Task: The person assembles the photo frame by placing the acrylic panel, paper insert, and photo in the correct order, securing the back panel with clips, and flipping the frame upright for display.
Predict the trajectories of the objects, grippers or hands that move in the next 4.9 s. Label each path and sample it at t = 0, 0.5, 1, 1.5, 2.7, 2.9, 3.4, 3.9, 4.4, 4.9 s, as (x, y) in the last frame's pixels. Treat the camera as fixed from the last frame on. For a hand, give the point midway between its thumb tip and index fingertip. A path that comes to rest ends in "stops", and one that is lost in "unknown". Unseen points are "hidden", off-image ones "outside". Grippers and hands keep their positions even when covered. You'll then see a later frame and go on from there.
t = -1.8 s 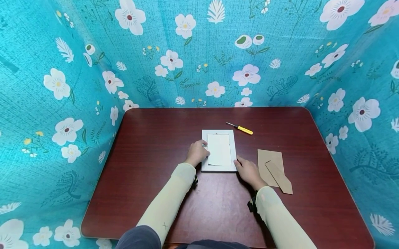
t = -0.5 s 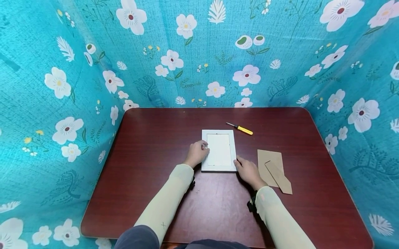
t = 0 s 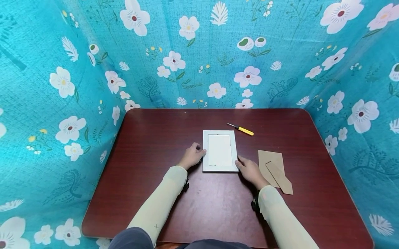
right hand: (240, 158) (242, 158) (243, 159) (250, 159) (273, 165) (277, 167) (280, 171) (279, 172) (279, 170) (281, 166)

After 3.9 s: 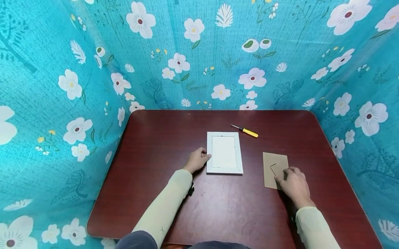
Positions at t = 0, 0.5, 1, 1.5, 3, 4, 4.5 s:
brown back panel with stand: (276, 171) (276, 170) (277, 168) (274, 166) (261, 162) (249, 158) (246, 157)
right hand: (284, 174) (284, 173) (286, 168) (284, 165) (278, 159) (265, 156) (262, 155)

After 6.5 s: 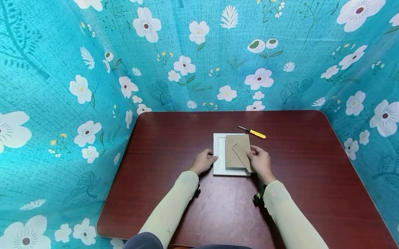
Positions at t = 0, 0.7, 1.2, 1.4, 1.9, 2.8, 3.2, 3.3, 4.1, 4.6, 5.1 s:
brown back panel with stand: (238, 151) (233, 152) (231, 152) (230, 152) (229, 152) (229, 153) (230, 153) (230, 153) (229, 156) stops
right hand: (252, 148) (247, 148) (244, 149) (244, 148) (243, 148) (243, 151) (242, 153) (242, 153) (242, 158) stops

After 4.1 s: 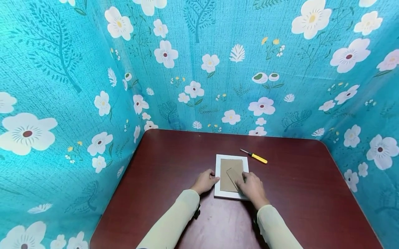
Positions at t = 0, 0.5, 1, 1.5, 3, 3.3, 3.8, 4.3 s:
right hand: (243, 177) (243, 179) (242, 179) (241, 182) (242, 178) (245, 175) (246, 171) (248, 163)

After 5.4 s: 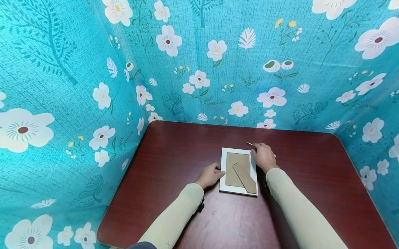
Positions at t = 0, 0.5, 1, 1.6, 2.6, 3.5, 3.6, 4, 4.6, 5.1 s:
yellow-handled screwdriver: (258, 148) (257, 147) (259, 150) (257, 150) (248, 152) stops
right hand: (257, 147) (261, 149) (263, 150) (261, 150) (250, 152) (249, 154) stops

